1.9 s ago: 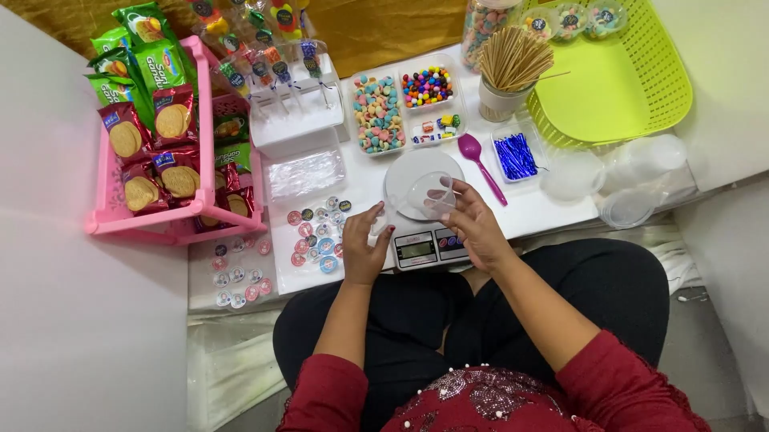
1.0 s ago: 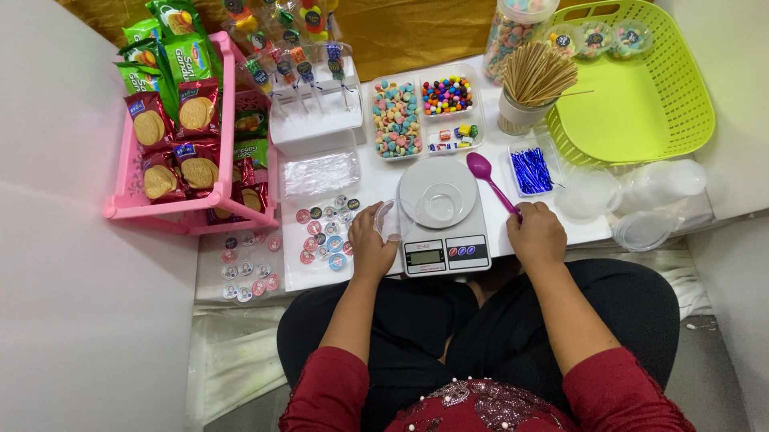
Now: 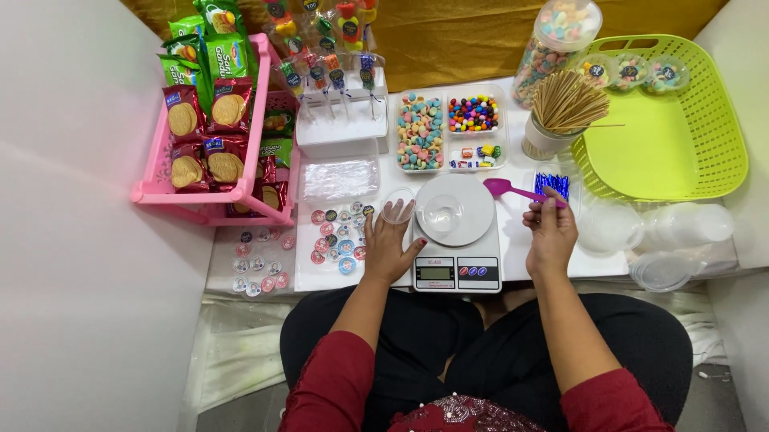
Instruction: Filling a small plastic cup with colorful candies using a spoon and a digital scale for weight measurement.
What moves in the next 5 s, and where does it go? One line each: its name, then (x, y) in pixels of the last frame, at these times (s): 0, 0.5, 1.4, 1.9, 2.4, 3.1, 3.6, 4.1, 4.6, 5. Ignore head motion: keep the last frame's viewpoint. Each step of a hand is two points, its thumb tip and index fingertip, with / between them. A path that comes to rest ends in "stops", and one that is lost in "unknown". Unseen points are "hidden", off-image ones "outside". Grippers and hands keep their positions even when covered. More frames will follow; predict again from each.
clear plastic cup with hinged lid: (441, 217) (441, 217) (429, 215) stops
purple plastic spoon: (520, 192) (486, 210) (496, 230) (485, 157) (455, 141) (450, 130) (463, 135) (475, 147) (451, 206) (472, 169)
small blue candy: hidden hidden hidden hidden hidden hidden hidden (433, 137) (414, 217) (421, 223)
right hand: (551, 199)/(546, 189) (490, 208)/(484, 214) (464, 207)/(468, 190) (502, 146)/(490, 154) (471, 138)/(460, 138) (456, 127)/(453, 125) (485, 132)/(472, 132) (505, 143)/(490, 143) (462, 196)/(453, 203) (492, 162)/(478, 164)

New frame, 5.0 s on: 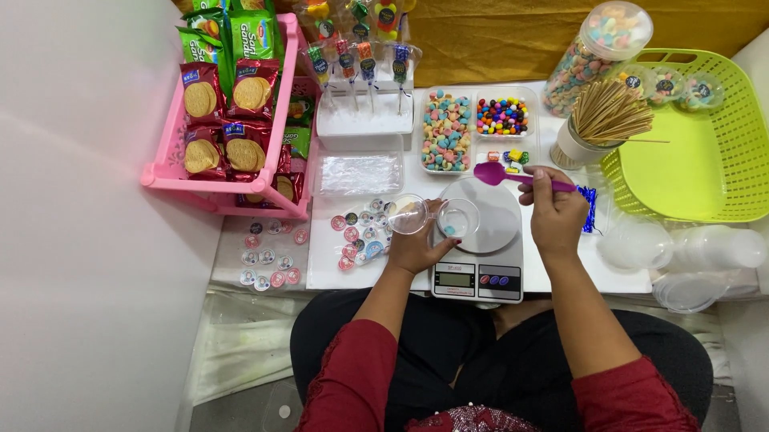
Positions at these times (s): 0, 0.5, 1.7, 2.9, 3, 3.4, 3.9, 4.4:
purple plastic spoon: (515, 178) (488, 146) (481, 213) (493, 150) (496, 154) (514, 168) (482, 207) (480, 210)
small peach candy: hidden hidden hidden (455, 145) (458, 147) (466, 168) (449, 214) (447, 214)
right hand: (541, 173)/(524, 173) (501, 140)/(492, 142) (493, 197)/(483, 208) (519, 144)/(505, 145) (524, 149)/(509, 150) (548, 154)/(531, 162) (496, 191)/(484, 203) (491, 192)/(482, 205)

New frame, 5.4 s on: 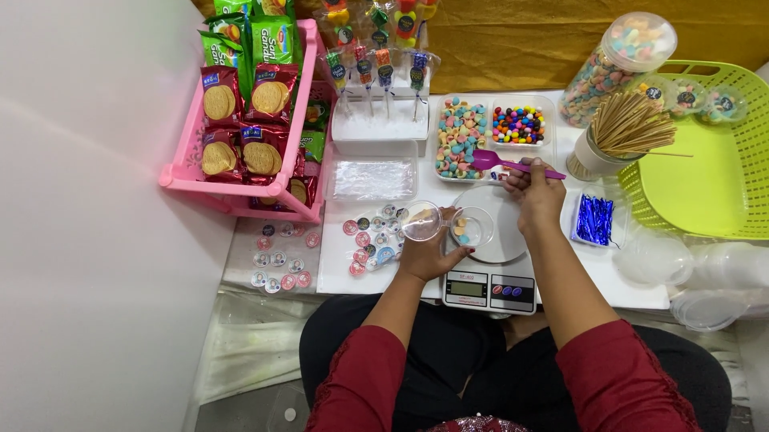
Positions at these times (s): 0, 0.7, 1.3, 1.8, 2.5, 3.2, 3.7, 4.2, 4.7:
purple plastic spoon: (511, 164) (517, 166) (527, 176) (511, 218) (495, 228) (494, 223) (491, 224) stops
small blue candy: (470, 158) (478, 163) (481, 176) (470, 223) hidden hidden hidden hidden hidden
right hand: (541, 162)/(526, 161) (548, 159)/(533, 162) (563, 164)/(546, 170) (527, 203)/(514, 214) (501, 218)/(498, 229) (482, 212)/(487, 220) stops

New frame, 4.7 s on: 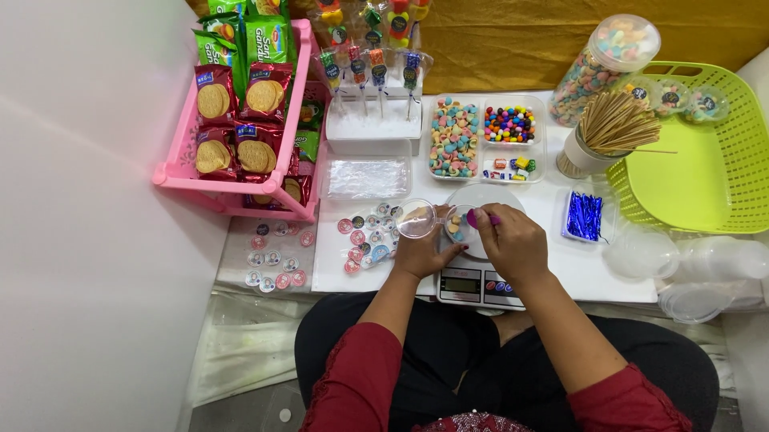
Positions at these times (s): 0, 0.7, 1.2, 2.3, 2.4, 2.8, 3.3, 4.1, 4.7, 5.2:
purple plastic spoon: (481, 218) (502, 187) (484, 156) (501, 162) (503, 163) (517, 182) (501, 214) (483, 215) (476, 204) (480, 204)
small blue candy: hidden hidden hidden (462, 147) (464, 149) (467, 181) (468, 232) hidden hidden hidden
right hand: (475, 208)/(482, 217) (513, 176)/(505, 186) (495, 152)/(489, 155) (531, 163)/(517, 160) (535, 163)/(521, 161) (552, 172)/(536, 178) (509, 198)/(502, 212) (485, 200)/(487, 213) (464, 199)/(469, 209) (466, 197)/(473, 208)

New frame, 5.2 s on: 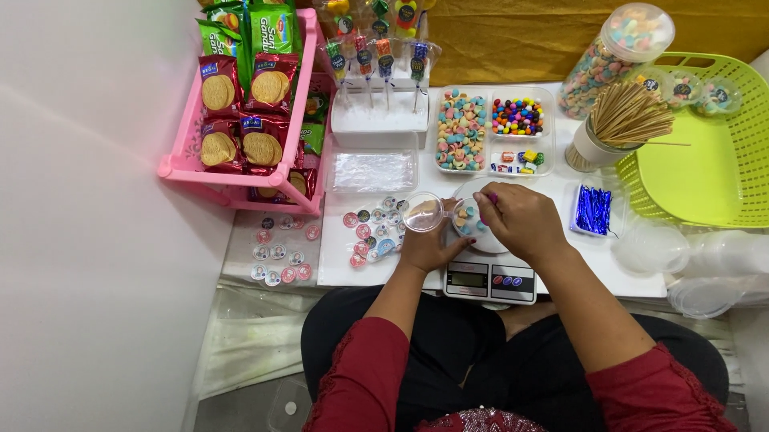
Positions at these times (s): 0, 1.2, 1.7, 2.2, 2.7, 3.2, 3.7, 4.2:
purple plastic spoon: (491, 197) (516, 163) (503, 136) (528, 152) (521, 201) (505, 206) (524, 148) (513, 145)
small blue candy: hidden hidden hidden (486, 147) (477, 222) hidden hidden hidden
right hand: (477, 190)/(484, 201) (529, 146)/(520, 159) (519, 131)/(510, 134) (560, 146)/(546, 150) (532, 178)/(523, 191) (507, 187)/(503, 200) (534, 140)/(526, 144) (536, 143)/(523, 142)

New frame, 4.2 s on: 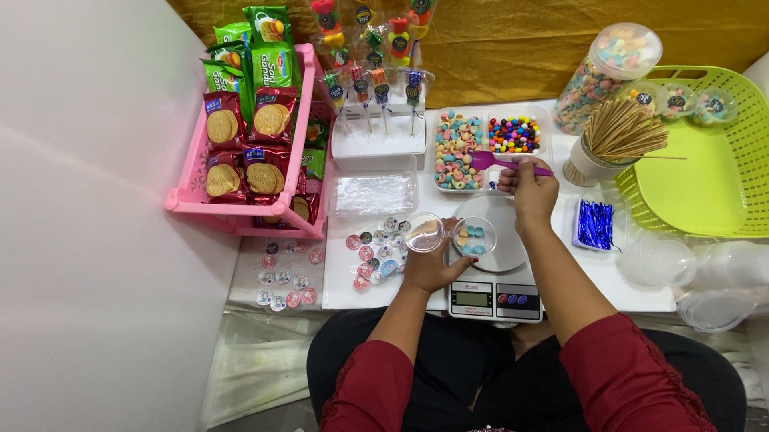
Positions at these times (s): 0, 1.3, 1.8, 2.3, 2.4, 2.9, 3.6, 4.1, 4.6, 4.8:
purple plastic spoon: (505, 164) (511, 169) (529, 205) (509, 223) (504, 226) (494, 233) (496, 214) (495, 162) (501, 162) (494, 163)
small blue candy: hidden (471, 158) (479, 213) (479, 247) hidden hidden hidden hidden hidden hidden
right hand: (526, 162)/(514, 161) (539, 168)/(528, 166) (559, 186)/(547, 195) (515, 209)/(512, 221) (509, 211)/(506, 223) (496, 219)/(495, 231) (497, 206)/(498, 212) (504, 154)/(499, 162) (525, 154)/(513, 158) (511, 156)/(501, 161)

